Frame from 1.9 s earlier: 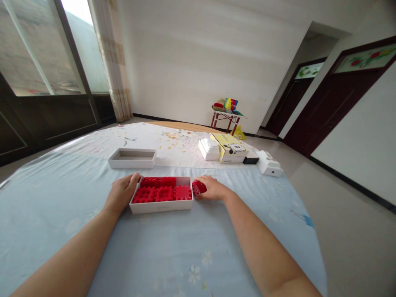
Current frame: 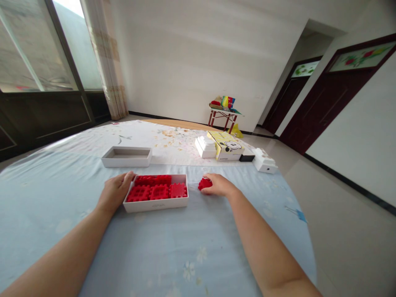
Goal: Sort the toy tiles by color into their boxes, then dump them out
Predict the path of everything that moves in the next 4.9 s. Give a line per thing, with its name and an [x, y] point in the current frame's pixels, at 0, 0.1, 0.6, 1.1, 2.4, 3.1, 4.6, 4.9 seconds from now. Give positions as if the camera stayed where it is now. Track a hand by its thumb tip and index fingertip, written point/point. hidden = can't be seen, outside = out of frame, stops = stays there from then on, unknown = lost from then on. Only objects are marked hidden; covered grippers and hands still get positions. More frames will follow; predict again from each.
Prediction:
bunch of red toy tiles: [205, 184] [205, 184] [205, 184] [207, 179] [199, 168] [173, 180] [176, 185] [176, 185]
right hand: [203, 192]/[202, 181] [204, 193]/[201, 182] [205, 195]/[201, 177] [205, 186]/[205, 172] [201, 170]/[200, 164] [174, 179]/[172, 175] [175, 182]/[173, 184] [176, 180]/[173, 181]

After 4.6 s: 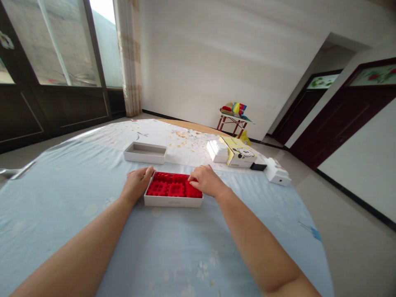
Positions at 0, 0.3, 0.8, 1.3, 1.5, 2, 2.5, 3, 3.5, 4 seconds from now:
right hand: [191, 182]/[189, 183] [192, 180]/[189, 181] [196, 176]/[192, 176] [191, 177]/[191, 178] [191, 177]/[190, 179] [195, 183]/[192, 181] [192, 196]/[193, 191] [184, 184]/[180, 175] [189, 179]/[188, 181] [186, 183]/[185, 178]

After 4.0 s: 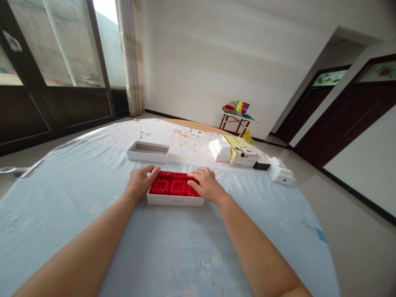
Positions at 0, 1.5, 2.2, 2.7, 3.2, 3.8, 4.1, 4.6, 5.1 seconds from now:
white box lid: [148, 152] [150, 151] [176, 168] [181, 168] [208, 164] [228, 166] [222, 167] [214, 176] [218, 166]
left hand: [160, 169]/[160, 173] [148, 158]/[151, 156] [166, 156]/[165, 157] [159, 166]/[161, 171] [163, 165]/[167, 168] [162, 168]/[164, 172] stops
right hand: [188, 182]/[187, 177] [220, 180]/[216, 181] [220, 181]/[216, 181] [202, 162]/[201, 165] [223, 165]/[221, 167] [238, 177]/[244, 164] [231, 185]/[233, 169] [218, 196]/[225, 175] [228, 181]/[236, 166]

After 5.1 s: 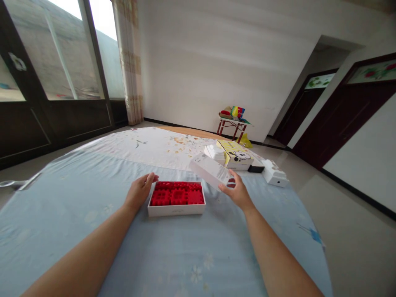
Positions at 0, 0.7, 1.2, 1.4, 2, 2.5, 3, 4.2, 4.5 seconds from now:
white box holding red tiles: [177, 199] [177, 199] [177, 199] [177, 199] [177, 199] [177, 199] [179, 207] [190, 158] [196, 153]
white box lid: [210, 171] [182, 186] [180, 189] [180, 189] [179, 189] [179, 188] [178, 190] [189, 149] [196, 148]
left hand: [154, 174]/[158, 179] [154, 168]/[161, 175] [161, 174]/[163, 174] [162, 176]/[164, 175] [164, 176]/[166, 175] [153, 174]/[158, 166] [154, 210]/[162, 172] [190, 164]/[173, 157] [201, 160]/[180, 156]
right hand: [220, 186]/[229, 170] [204, 198]/[205, 174] [202, 203]/[201, 177] [203, 203]/[201, 177] [202, 205]/[200, 178] [202, 208]/[206, 173] [221, 187]/[221, 167] [231, 197]/[229, 189] [230, 198]/[228, 190]

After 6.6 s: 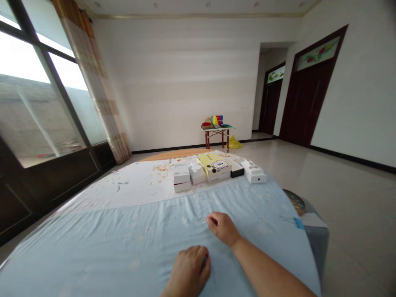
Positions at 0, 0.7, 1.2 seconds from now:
left hand: [206, 259]/[208, 263] [209, 272]/[215, 270] [209, 266]/[211, 270]

